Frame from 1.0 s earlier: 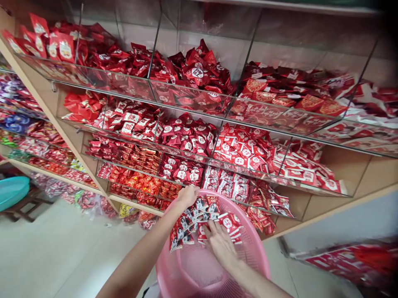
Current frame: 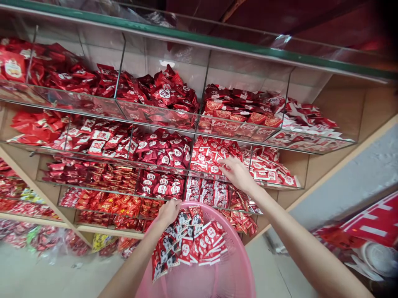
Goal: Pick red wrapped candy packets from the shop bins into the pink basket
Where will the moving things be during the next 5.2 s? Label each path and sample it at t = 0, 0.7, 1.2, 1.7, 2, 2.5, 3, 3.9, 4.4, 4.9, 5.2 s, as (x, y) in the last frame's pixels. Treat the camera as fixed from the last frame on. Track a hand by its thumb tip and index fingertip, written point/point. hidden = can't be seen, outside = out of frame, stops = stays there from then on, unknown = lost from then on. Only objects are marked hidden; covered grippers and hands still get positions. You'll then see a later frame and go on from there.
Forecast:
pink plastic basket: (196, 261) (196, 262) (196, 270) (196, 268) (195, 268) (196, 266) (197, 257) (198, 255) (197, 256) (196, 269) (197, 269)
red and white candy packet: hidden (216, 166) (209, 206) (195, 253) (196, 248) (189, 248) stops
red and white candy packet: hidden hidden hidden hidden hidden hidden hidden (224, 163) (237, 167) (211, 223) (204, 236)
right hand: (221, 167)/(217, 164) (216, 171)/(217, 169) (215, 202)/(213, 202) (201, 244)/(204, 251) (204, 245)/(204, 247) (199, 249)/(196, 243) (194, 255)/(194, 248) (226, 167)/(227, 166) (246, 162)/(249, 168) (216, 219)/(216, 224) (205, 221)/(203, 227)

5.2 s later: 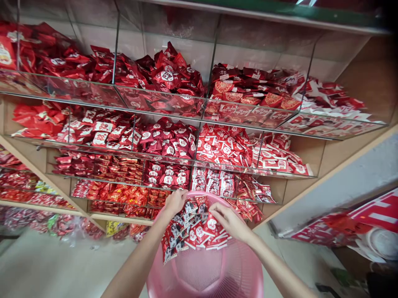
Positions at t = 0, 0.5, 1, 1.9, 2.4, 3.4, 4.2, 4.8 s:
pink plastic basket: (205, 253) (205, 253) (205, 248) (207, 240) (207, 242) (205, 249) (203, 248) (206, 236)
red and white candy packet: (211, 223) (203, 220) (203, 225) (203, 225) (203, 225) (203, 225) (203, 225) hidden
red and white candy packet: hidden hidden hidden (226, 152) (224, 156) (223, 177) (209, 212) hidden
right hand: (213, 210)/(210, 215) (199, 217)/(201, 221) (199, 214)/(199, 216) (232, 154)/(232, 161) (226, 153)/(223, 151) (230, 175)/(227, 174) (210, 213)/(207, 204) (245, 147)/(243, 146)

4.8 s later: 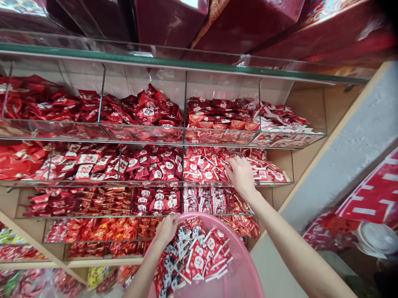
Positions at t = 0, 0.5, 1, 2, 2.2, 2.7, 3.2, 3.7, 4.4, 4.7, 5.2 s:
pink plastic basket: (204, 266) (204, 268) (204, 280) (201, 258) (198, 252) (201, 241) (202, 247) (205, 275) (204, 281) (204, 281) (205, 277)
red and white candy packet: (226, 166) (232, 164) (209, 237) hidden hidden hidden hidden hidden hidden hidden hidden
red and white candy packet: hidden hidden hidden hidden hidden (223, 161) (221, 175) (214, 225) (228, 254) (221, 240) (210, 240)
right hand: (227, 165)/(226, 163) (233, 158)/(232, 160) (213, 244)/(211, 247) (221, 245)/(217, 247) (226, 226)/(221, 225) (225, 158)/(224, 160) (233, 186)/(227, 176) (226, 230)/(220, 226) (229, 249)/(228, 247) (221, 242)/(222, 229) (215, 245)/(211, 243)

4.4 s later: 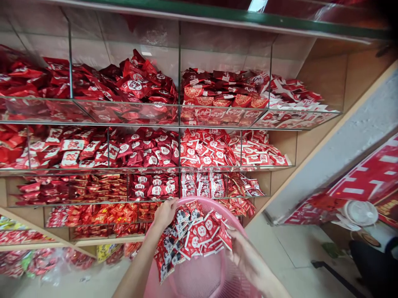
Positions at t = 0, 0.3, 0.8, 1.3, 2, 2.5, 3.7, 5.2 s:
pink plastic basket: (201, 257) (201, 257) (202, 254) (202, 244) (201, 233) (200, 236) (201, 259) (202, 248)
red and white candy packet: (225, 235) (218, 222) (208, 221) hidden hidden hidden hidden hidden
red and white candy packet: hidden hidden hidden hidden (190, 137) (202, 137) (212, 225) (208, 221)
right hand: (226, 231)/(225, 228) (219, 224)/(219, 212) (212, 226)/(208, 224) (202, 229)/(200, 225) (187, 132)/(191, 141) (209, 135)/(209, 139) (216, 220)/(214, 227) (208, 190)/(206, 179)

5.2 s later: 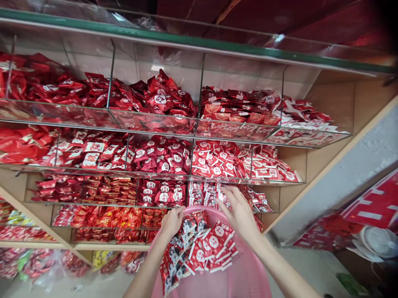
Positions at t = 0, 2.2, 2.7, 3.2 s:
pink plastic basket: (209, 262) (210, 277) (210, 276) (207, 274)
red and white candy packet: hidden outside (184, 297) (197, 244)
right hand: (220, 200)/(218, 188) outside outside (197, 248)/(199, 238)

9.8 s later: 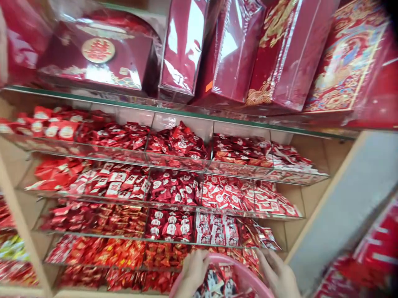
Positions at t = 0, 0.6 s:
left hand: (208, 258)/(209, 259) (201, 241)/(202, 237)
right hand: (256, 243)/(256, 249) (250, 207)/(252, 208)

